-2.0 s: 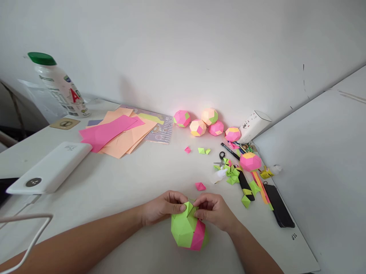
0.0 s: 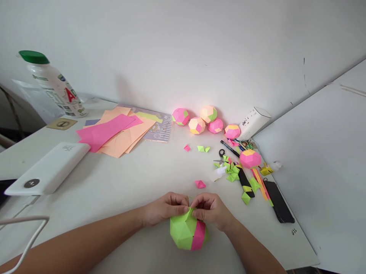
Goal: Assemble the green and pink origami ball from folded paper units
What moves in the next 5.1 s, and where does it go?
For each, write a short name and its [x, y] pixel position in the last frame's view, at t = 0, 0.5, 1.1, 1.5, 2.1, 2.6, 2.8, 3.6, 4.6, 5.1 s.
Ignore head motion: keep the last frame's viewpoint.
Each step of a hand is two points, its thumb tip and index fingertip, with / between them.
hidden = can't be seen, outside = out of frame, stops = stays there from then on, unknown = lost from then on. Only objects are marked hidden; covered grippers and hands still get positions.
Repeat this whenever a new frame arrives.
green and pink origami ball (unfinished): [188, 231] [191, 232] [196, 215] [199, 193] [195, 196] [199, 196] [198, 196] [200, 199] [198, 206] [196, 206]
left hand: [191, 208]/[185, 217] [190, 213]/[184, 220] [188, 193]/[195, 194] [185, 188]/[199, 185] [187, 192]/[197, 184] [188, 193]/[196, 187] [190, 205]/[198, 186] [193, 211]/[199, 189] [191, 218]/[195, 186] [188, 221]/[199, 200]
right hand: [192, 214]/[193, 209] [192, 213]/[194, 208] [201, 201]/[206, 202] [213, 191]/[216, 193] [202, 201]/[202, 189] [203, 200]/[203, 189] [202, 200]/[202, 188] [200, 203]/[201, 194] [202, 197]/[196, 195] [201, 200]/[195, 192]

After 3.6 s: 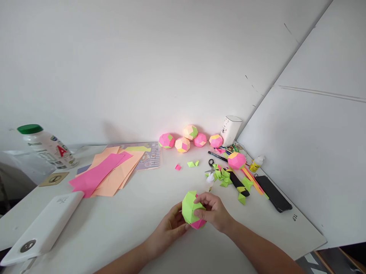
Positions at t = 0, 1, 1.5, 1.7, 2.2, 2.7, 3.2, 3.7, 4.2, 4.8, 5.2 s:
green and pink origami ball (unfinished): [194, 210] [194, 217] [192, 218] [192, 218] [191, 218] [194, 219] [191, 219] [193, 218] [190, 218] stops
left hand: [189, 223]/[193, 201] [190, 231]/[188, 199] [189, 236]/[193, 210] [187, 233]/[193, 210] [189, 238]/[185, 199] [189, 236]/[187, 199] [187, 238]/[188, 200] [186, 240]/[189, 200] [178, 215]/[193, 201] [178, 207]/[194, 201] [180, 210]/[193, 202]
right hand: [194, 213]/[195, 205] [194, 206]/[190, 207] [193, 210]/[189, 205] [194, 209]/[189, 205] [195, 207]/[192, 203] [197, 204]/[191, 201] [197, 204]/[194, 200] [198, 204]/[197, 202] [197, 208]/[195, 204] [199, 202]/[196, 201] [199, 201]/[196, 199]

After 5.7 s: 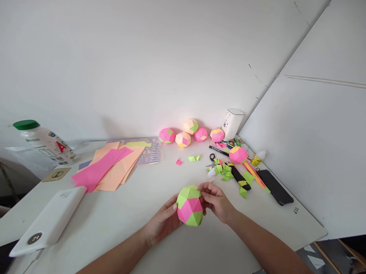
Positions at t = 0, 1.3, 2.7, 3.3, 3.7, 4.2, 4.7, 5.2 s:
green and pink origami ball (unfinished): [190, 205] [191, 211] [180, 206] [183, 205] [183, 208] [183, 209] [187, 204] [186, 196]
folded pink paper unit: [221, 161] [221, 161] hidden [217, 180] [192, 206] [191, 206] [194, 202] [193, 202]
left hand: [180, 203]/[191, 191] [180, 200]/[196, 198] [172, 193]/[188, 193] [175, 193]/[191, 190] [176, 196]/[191, 191] [177, 197]/[192, 191] [173, 194]/[182, 186] [174, 194]/[179, 184]
right hand: [202, 192]/[198, 190] [197, 202]/[195, 197] [218, 168]/[219, 161] [218, 182]/[218, 178] [197, 210]/[197, 212] [194, 216]/[194, 214] [195, 211]/[193, 207] [193, 207]/[190, 204]

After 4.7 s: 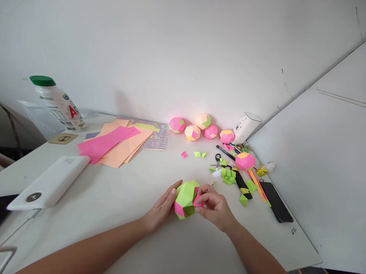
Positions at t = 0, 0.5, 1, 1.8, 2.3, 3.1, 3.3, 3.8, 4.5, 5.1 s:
green and pink origami ball (unfinished): [186, 199] [187, 192] [186, 189] stops
folded pink paper unit: [198, 201] [196, 200] [201, 192] [189, 218] [191, 220] [192, 231] [192, 231] [191, 225] stops
translucent white glue bottle: [216, 174] [216, 174] [216, 174] [216, 174] [216, 174] [214, 173] [219, 175] [218, 203] [211, 206] [211, 204]
left hand: [176, 187]/[184, 180] [177, 187]/[182, 178] [174, 186]/[178, 177] [187, 221]/[187, 226] [194, 222]/[191, 228] [194, 233]/[187, 233] [194, 233]/[188, 233] [194, 226]/[189, 229] stops
right hand: [197, 209]/[196, 206] [194, 205]/[192, 201] [204, 196]/[199, 194] [198, 215]/[192, 220] [196, 225]/[193, 230] [210, 179]/[212, 170] [219, 181]/[220, 171] [215, 204]/[218, 196] [206, 204]/[210, 198] [206, 203]/[209, 197]

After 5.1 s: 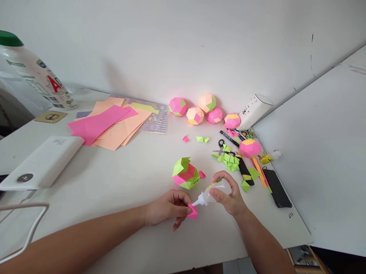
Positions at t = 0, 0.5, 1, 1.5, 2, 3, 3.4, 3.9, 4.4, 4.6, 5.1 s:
green and pink origami ball (unfinished): [185, 174] [185, 174] [185, 174] [185, 174] [185, 174] [185, 174] [192, 178] [199, 188] [195, 187] [197, 184] [195, 181]
folded pink paper unit: [193, 212] [193, 211] [193, 212] [193, 213] [193, 213] [190, 201] [176, 176] [184, 204] [188, 204] [190, 202] [189, 207]
translucent white glue bottle: [215, 192] [216, 193] [217, 193] [217, 194] [218, 192] [219, 176] [221, 174] [227, 178] [226, 185] [224, 185] [222, 187]
left hand: [194, 211]/[192, 214] [194, 211]/[191, 214] [194, 211]/[192, 214] [195, 213]/[192, 216] [195, 214]/[193, 216] [184, 203]/[190, 204] [174, 172]/[180, 177] [180, 203]/[187, 206] [181, 207]/[189, 206] [182, 203]/[190, 204] [186, 210]/[192, 213]
right hand: [210, 190]/[213, 184] [210, 190]/[212, 184] [210, 193]/[212, 184] [210, 192]/[212, 183] [212, 187]/[212, 179] [224, 165]/[219, 169] [227, 164]/[221, 168] [231, 168]/[228, 170] [224, 178]/[224, 177] [222, 178]/[222, 177] [219, 181]/[220, 179]

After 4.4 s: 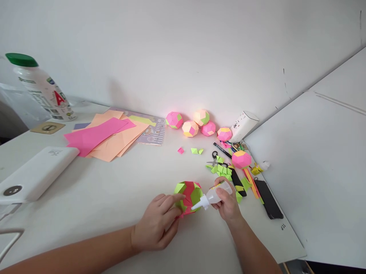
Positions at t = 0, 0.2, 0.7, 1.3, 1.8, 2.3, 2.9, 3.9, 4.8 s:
green and pink origami ball (unfinished): [189, 198] [190, 195] [189, 192] [188, 188] [188, 188] [188, 187] [187, 187] [186, 184] [185, 184]
translucent white glue bottle: [217, 194] [215, 194] [213, 196] [216, 193] [216, 195] [217, 195] [216, 192] [209, 189] [210, 187]
left hand: [173, 219]/[182, 218] [174, 215]/[183, 216] [179, 223]/[185, 226] [178, 221]/[186, 226] [178, 222]/[187, 227] [177, 223]/[187, 227] [177, 221]/[186, 224] stops
right hand: [216, 188]/[216, 187] [214, 188]/[214, 187] [211, 191]/[212, 189] [212, 189]/[215, 187] [210, 193]/[214, 190] [210, 193]/[214, 190] [213, 186]/[215, 186] [211, 178]/[211, 186] [212, 178]/[212, 184]

